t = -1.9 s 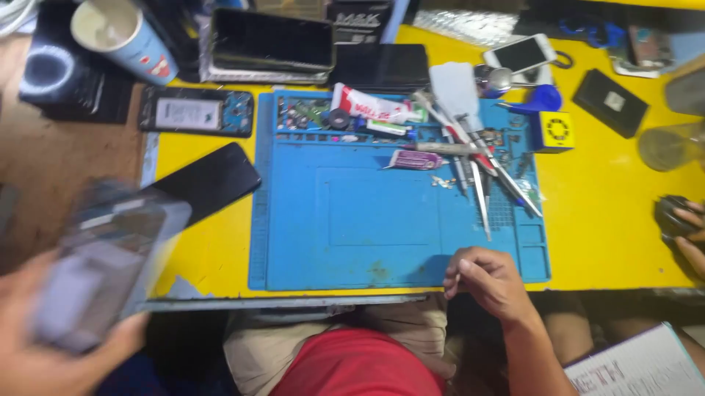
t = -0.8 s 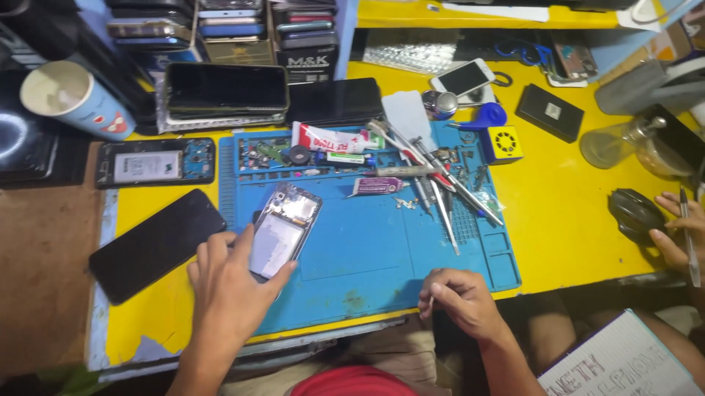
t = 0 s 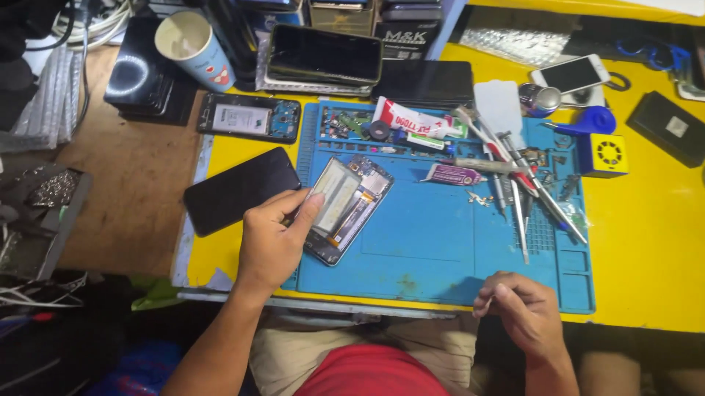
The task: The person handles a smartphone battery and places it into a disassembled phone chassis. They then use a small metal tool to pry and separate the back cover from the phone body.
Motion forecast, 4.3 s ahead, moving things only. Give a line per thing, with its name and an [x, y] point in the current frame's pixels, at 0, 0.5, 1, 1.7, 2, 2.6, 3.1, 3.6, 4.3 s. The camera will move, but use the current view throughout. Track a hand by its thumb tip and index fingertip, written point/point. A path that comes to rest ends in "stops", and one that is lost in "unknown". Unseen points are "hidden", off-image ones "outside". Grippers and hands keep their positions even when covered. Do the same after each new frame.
flat grey phone battery: [332, 198] [437, 287] [440, 343] [434, 334] [432, 335] [423, 336] [421, 333] [414, 325] [404, 311]
left hand: [322, 205]/[322, 192] [436, 337]/[431, 304] [413, 317]/[421, 297] [411, 317]/[418, 296] [424, 336]/[414, 297] [410, 325]/[418, 299] [408, 324]/[413, 299] [403, 309]/[400, 313] [396, 302]/[390, 304]
right hand: [497, 288]/[483, 298] [441, 283]/[421, 246] [442, 339]/[393, 344] [443, 342]/[409, 362] [419, 359]/[400, 305] [417, 348]/[392, 350] [413, 340]/[391, 337] [426, 317]/[416, 321] [430, 313]/[427, 291]

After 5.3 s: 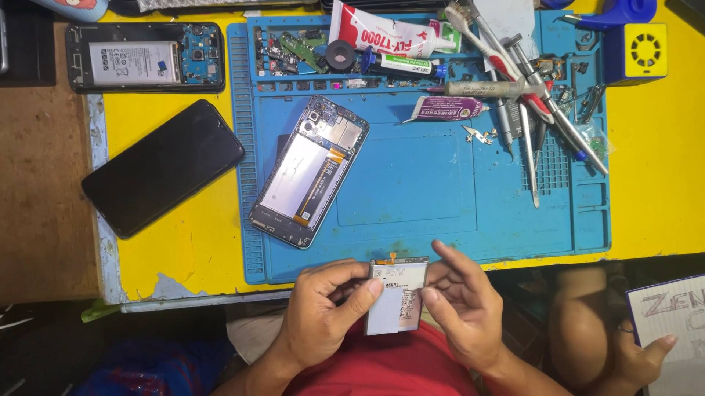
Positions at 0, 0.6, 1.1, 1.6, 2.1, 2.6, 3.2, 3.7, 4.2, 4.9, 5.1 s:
opened smartphone chassis: [310, 172] [310, 172] [310, 172] [310, 172] [310, 172] [310, 172] [310, 172] [310, 172] [318, 163] [274, 183] [265, 177]
flat grey phone battery: [397, 296] [398, 297] [397, 298] [397, 299] [412, 290] [411, 291] [416, 285] [444, 278] [489, 233] [486, 228] [485, 224]
left hand: [379, 284]/[388, 281] [377, 284]/[390, 281] [376, 286]/[388, 287] [377, 285]/[389, 286] [395, 300]/[389, 275] [393, 291]/[391, 291] [399, 309]/[393, 287] [373, 310]/[386, 264] [334, 201]/[291, 141] [228, 219]/[289, 168] [199, 204]/[285, 166]
right hand: [427, 293]/[440, 245] [416, 301]/[406, 279] [418, 303]/[409, 281] [417, 304]/[410, 281] [424, 294]/[418, 269] [417, 299]/[407, 277] [422, 293]/[414, 284] [457, 287]/[451, 259] [494, 243]/[495, 222] [490, 237]/[492, 217] [491, 231]/[494, 212]

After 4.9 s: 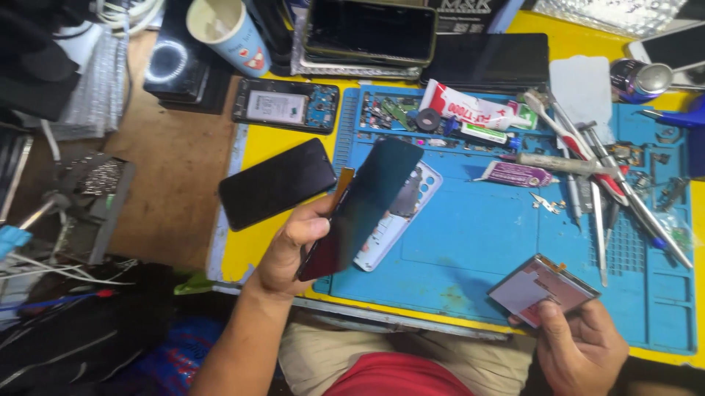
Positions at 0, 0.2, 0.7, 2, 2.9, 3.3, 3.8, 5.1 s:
opened smartphone chassis: [360, 209] [351, 203] [338, 195] [328, 221] [396, 201] [396, 205] [398, 229] [391, 232]
flat grey phone battery: [543, 294] [543, 290] [545, 292] [552, 297] [537, 292] [539, 284] [527, 281] [388, 227]
left hand: [326, 226]/[374, 199] [305, 212]/[369, 198] [317, 224]/[341, 192] [309, 247]/[327, 216] [406, 229]/[384, 178] [410, 244]/[376, 178] [396, 269]/[394, 208] [364, 270]/[367, 226]
right hand: [547, 303]/[552, 285] [548, 297]/[553, 280] [549, 305]/[558, 284] [551, 308]/[555, 283] [540, 304]/[545, 305] [540, 299]/[543, 290] [557, 290]/[578, 277] [426, 240]/[435, 238]

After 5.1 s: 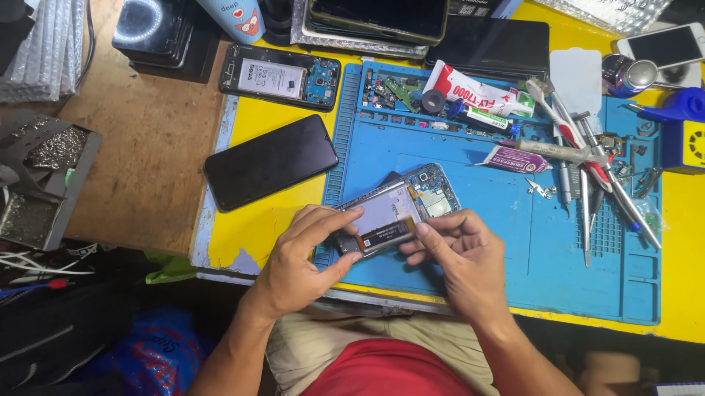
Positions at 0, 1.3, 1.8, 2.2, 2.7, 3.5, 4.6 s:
opened smartphone chassis: [386, 218] [390, 216] [395, 215] [399, 211] [346, 208] [151, 169] [178, 153]
flat grey phone battery: [382, 212] [377, 213] [387, 209] [391, 210] [331, 208] [140, 179] [144, 186]
left hand: [357, 256]/[364, 211] [348, 256]/[351, 211] [392, 252]/[388, 191] [398, 252]/[395, 182] [349, 252]/[320, 183] [173, 194]/[106, 155] [324, 241]/[328, 236]
right hand: [420, 226]/[427, 225] [437, 236]/[425, 227] [464, 237]/[449, 230] [463, 238]/[449, 231] [466, 237]/[454, 229] [462, 240]/[448, 233] [460, 240]/[445, 233]

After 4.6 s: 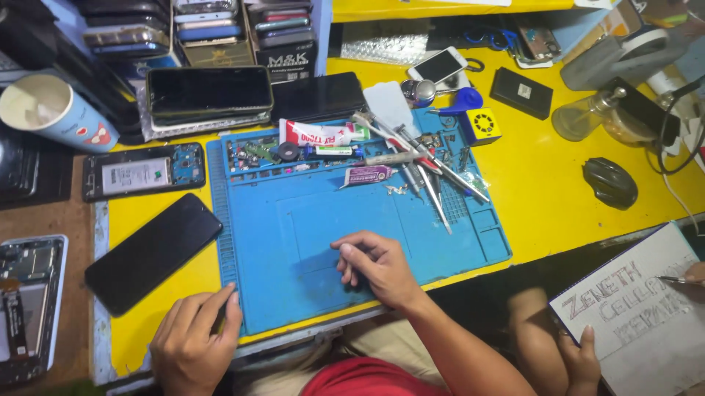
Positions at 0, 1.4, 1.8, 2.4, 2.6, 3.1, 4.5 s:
syringe with green and white label: [334, 151] [344, 164] [349, 157] [339, 162] stops
right hand: [343, 248]/[333, 248] [339, 174]/[331, 158] [340, 190]/[336, 182] [345, 216]/[350, 209] [338, 236]/[330, 214] [335, 233]/[335, 219] [356, 216]/[345, 211]

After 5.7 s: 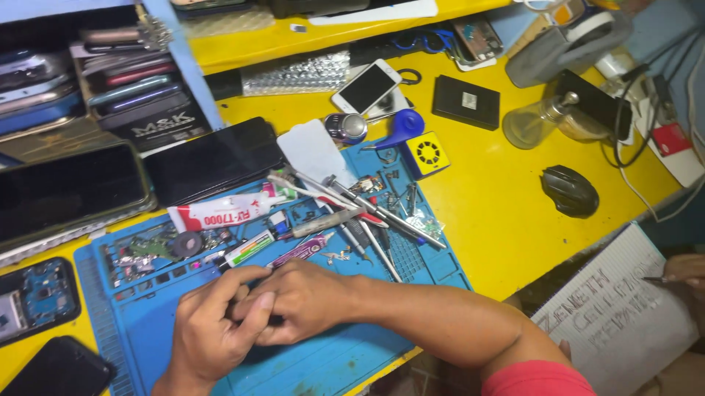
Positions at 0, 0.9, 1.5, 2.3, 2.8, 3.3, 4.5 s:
left hand: [265, 296]/[263, 275] [266, 308]/[266, 278] [270, 312]/[271, 279] [263, 292]/[262, 261] [257, 286]/[256, 254] [257, 283]/[253, 251] [237, 262]/[236, 271]
right hand: [246, 331]/[237, 316] [248, 329]/[256, 324] [253, 329]/[260, 326] [254, 322]/[258, 312] [254, 318]/[256, 307] [254, 321]/[258, 308] [324, 140]/[312, 124]

